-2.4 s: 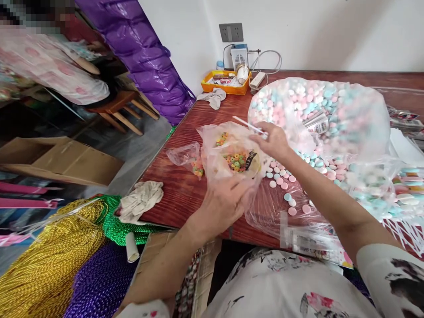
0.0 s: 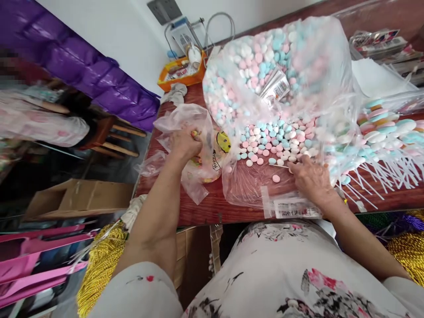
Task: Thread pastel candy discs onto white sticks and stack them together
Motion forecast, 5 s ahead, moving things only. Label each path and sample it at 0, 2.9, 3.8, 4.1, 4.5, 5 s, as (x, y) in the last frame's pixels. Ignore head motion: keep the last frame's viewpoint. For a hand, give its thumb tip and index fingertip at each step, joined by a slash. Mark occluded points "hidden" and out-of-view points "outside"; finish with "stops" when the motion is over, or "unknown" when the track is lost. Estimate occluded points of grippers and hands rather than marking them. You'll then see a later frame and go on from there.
white stick: (286, 167) (370, 152) (297, 163) (294, 165) (276, 163) (270, 167)
pink candy disc: hidden hidden hidden hidden (242, 151) (247, 159)
right hand: (297, 170)/(291, 166) (363, 156)/(356, 144) (303, 173)/(297, 165) (299, 172)/(292, 165) (287, 174)/(278, 165) (289, 179)/(273, 166)

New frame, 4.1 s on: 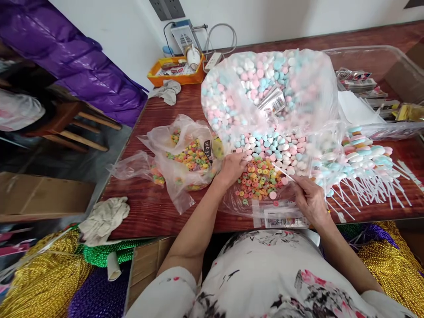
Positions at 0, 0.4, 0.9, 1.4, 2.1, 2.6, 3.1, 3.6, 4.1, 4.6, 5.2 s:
white stick: (289, 177) (273, 174) (266, 177) (266, 176) (263, 188) (269, 191) (267, 183) (265, 185) (262, 188) (263, 184) (249, 183)
pink candy disc: hidden (241, 159) (245, 167) (242, 170) (246, 184) (254, 192) (254, 183) (253, 175) (253, 175) (251, 175) (256, 185)
blue candy disc: hidden hidden hidden hidden hidden hidden hidden (251, 172) hidden hidden (254, 184)
left hand: (247, 160)/(247, 161) (242, 157)/(239, 150) (249, 168)/(247, 164) (245, 169)/(245, 165) (248, 183)/(249, 181) (253, 189)/(255, 186) unknown
right hand: (293, 184)/(287, 177) (282, 185)/(274, 176) (283, 190)/(269, 176) (283, 191)/(271, 177) (286, 199)/(267, 187) (288, 200)/(271, 188) (281, 194)/(271, 181) (279, 196)/(268, 184) (273, 202)/(262, 187) (272, 195)/(260, 182) (260, 197)/(252, 193)

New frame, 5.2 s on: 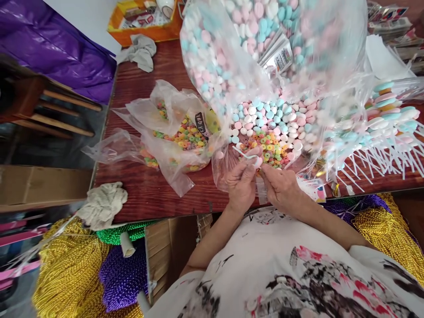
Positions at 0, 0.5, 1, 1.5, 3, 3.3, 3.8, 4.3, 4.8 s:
white stick: (251, 161) (270, 163) (262, 172) (262, 174) (328, 158) (320, 160) (299, 170) (293, 176) (288, 174)
pink candy disc: (259, 163) (276, 166) (267, 174) (265, 175) (334, 162) (327, 165) (307, 173) (302, 179) (297, 177)
blue candy disc: (256, 161) (272, 164) (263, 173) (261, 173) (330, 160) (325, 163) (304, 172) (298, 178) (293, 176)
red candy ring: hidden hidden (242, 163) (245, 167) (326, 155) (319, 159) (297, 170) (292, 175) (287, 174)
left hand: (250, 165)/(257, 157) (256, 174)/(259, 168) (244, 167)/(241, 161) (243, 167)/(243, 165) (302, 143)/(299, 147) (293, 164)/(287, 165) (276, 181)/(283, 176) (275, 179)/(276, 177) (273, 188)/(285, 186)
right hand: (264, 176)/(255, 171) (286, 176)/(279, 175) (278, 184)/(271, 183) (273, 182)/(266, 181) (331, 169)/(329, 181) (326, 172)/(320, 179) (311, 179)/(300, 177) (304, 183)/(297, 185) (299, 183)/(291, 181)

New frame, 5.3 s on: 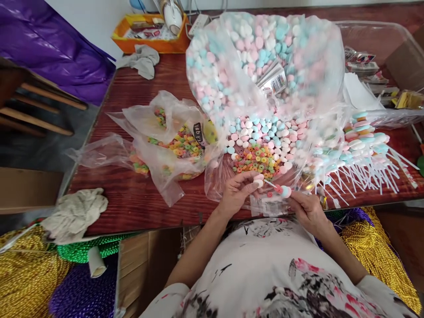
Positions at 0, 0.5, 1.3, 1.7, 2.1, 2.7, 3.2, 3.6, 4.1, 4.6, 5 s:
white stick: (279, 189) (268, 189) (268, 185) (269, 184) (270, 186) (271, 188) (268, 187) (268, 187) (277, 173) (279, 165) (277, 173)
pink candy disc: (289, 193) (277, 192) (273, 188) (277, 189) (279, 190) (279, 191) (274, 192) (274, 190) (282, 175) (292, 169) (287, 178)
blue candy disc: (286, 192) (274, 191) (270, 186) (273, 187) (275, 188) (275, 189) (271, 190) (270, 188) (278, 173) (288, 169) (284, 177)
red candy ring: (279, 189) (269, 190) (265, 184) (268, 184) (270, 186) (269, 187) (266, 185) (264, 185) (272, 171) (276, 173) (280, 174)
pink candy disc: (260, 183) (249, 179) (254, 174) (254, 170) (254, 170) (255, 175) (256, 173) (260, 175) (268, 161) (284, 166) (277, 172)
pale pinkish-white candy disc: (257, 179) (245, 175) (251, 172) (250, 168) (251, 170) (251, 176) (253, 174) (257, 173) (266, 160) (281, 165) (274, 170)
left hand: (259, 185)/(260, 176) (250, 181)/(245, 171) (255, 181)/(251, 170) (255, 174)/(251, 165) (255, 176)/(250, 164) (258, 181)/(251, 175) (257, 180)/(254, 171) (258, 185)/(260, 176) (264, 170)/(269, 158) (283, 176)/(285, 165) (244, 191)/(244, 188)
right hand: (289, 200)/(279, 196) (281, 198)/(275, 199) (276, 197)/(267, 192) (281, 198)/(271, 190) (283, 199)/(273, 191) (281, 198)/(270, 190) (275, 201)/(264, 188) (273, 198)/(262, 190) (284, 184)/(274, 180) (293, 180)/(286, 184) (286, 185)/(284, 193)

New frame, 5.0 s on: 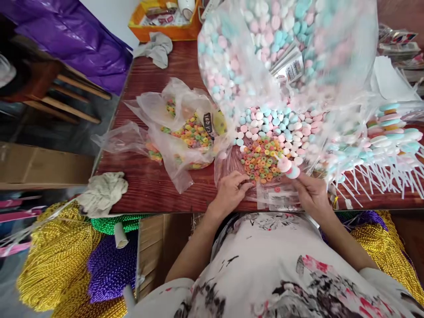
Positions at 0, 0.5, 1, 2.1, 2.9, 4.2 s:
white stick: (286, 167) (272, 179) (270, 186) (269, 186) (289, 172) (274, 170)
pink candy disc: (296, 173) (282, 183) (279, 189) (276, 189) (296, 177) (282, 176)
blue candy disc: (293, 171) (279, 182) (276, 188) (274, 187) (293, 176) (279, 174)
red candy ring: (289, 169) (275, 180) (271, 187) (269, 186) (290, 173) (274, 171)
pink candy disc: (286, 166) (271, 179) (267, 185) (265, 183) (287, 170) (270, 168)
pale pinkish-white candy disc: (283, 164) (268, 177) (265, 185) (262, 182) (285, 169) (268, 166)
small candy ring: hidden (238, 177) hidden (256, 179) (281, 165) (264, 163)
left hand: (250, 183)/(250, 180) (238, 180)/(240, 180) (250, 195)/(257, 193) (255, 181)/(259, 176) (241, 146)/(243, 148) (256, 160)/(256, 153)
right hand: (294, 180)/(291, 188) (283, 189)/(275, 188) (283, 193)/(278, 195) (280, 196)/(269, 187) (295, 186)/(286, 177) (286, 183)/(275, 174)

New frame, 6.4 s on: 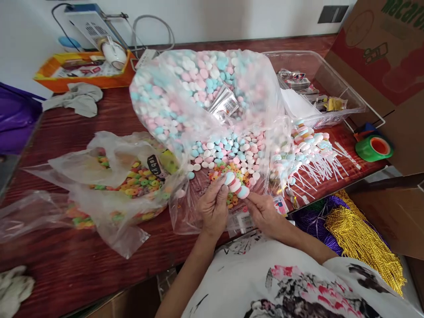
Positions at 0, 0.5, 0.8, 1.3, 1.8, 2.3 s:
white stick: (239, 189) (313, 158) (300, 150) (259, 137) hidden hidden
pink candy disc: (246, 193) (314, 166) hidden hidden hidden hidden
blue candy disc: (243, 192) (313, 162) hidden hidden hidden hidden
red candy ring: (239, 189) (313, 158) hidden hidden hidden hidden
pink candy disc: (237, 186) (313, 153) hidden hidden hidden hidden
pale pinkish-white candy disc: (234, 185) (312, 149) hidden hidden hidden hidden
small candy ring: (232, 182) (312, 144) hidden hidden hidden hidden
white candy disc: (228, 178) (310, 136) hidden hidden hidden hidden
blue candy disc: (231, 180) (312, 140) hidden hidden hidden hidden
left hand: (223, 188)/(222, 177) (278, 189)/(281, 164) unknown
right hand: (248, 200)/(239, 202) (310, 172)/(304, 183) (300, 160)/(293, 152) (271, 156)/(264, 133) (265, 145)/(259, 131) (270, 200)/(260, 192)

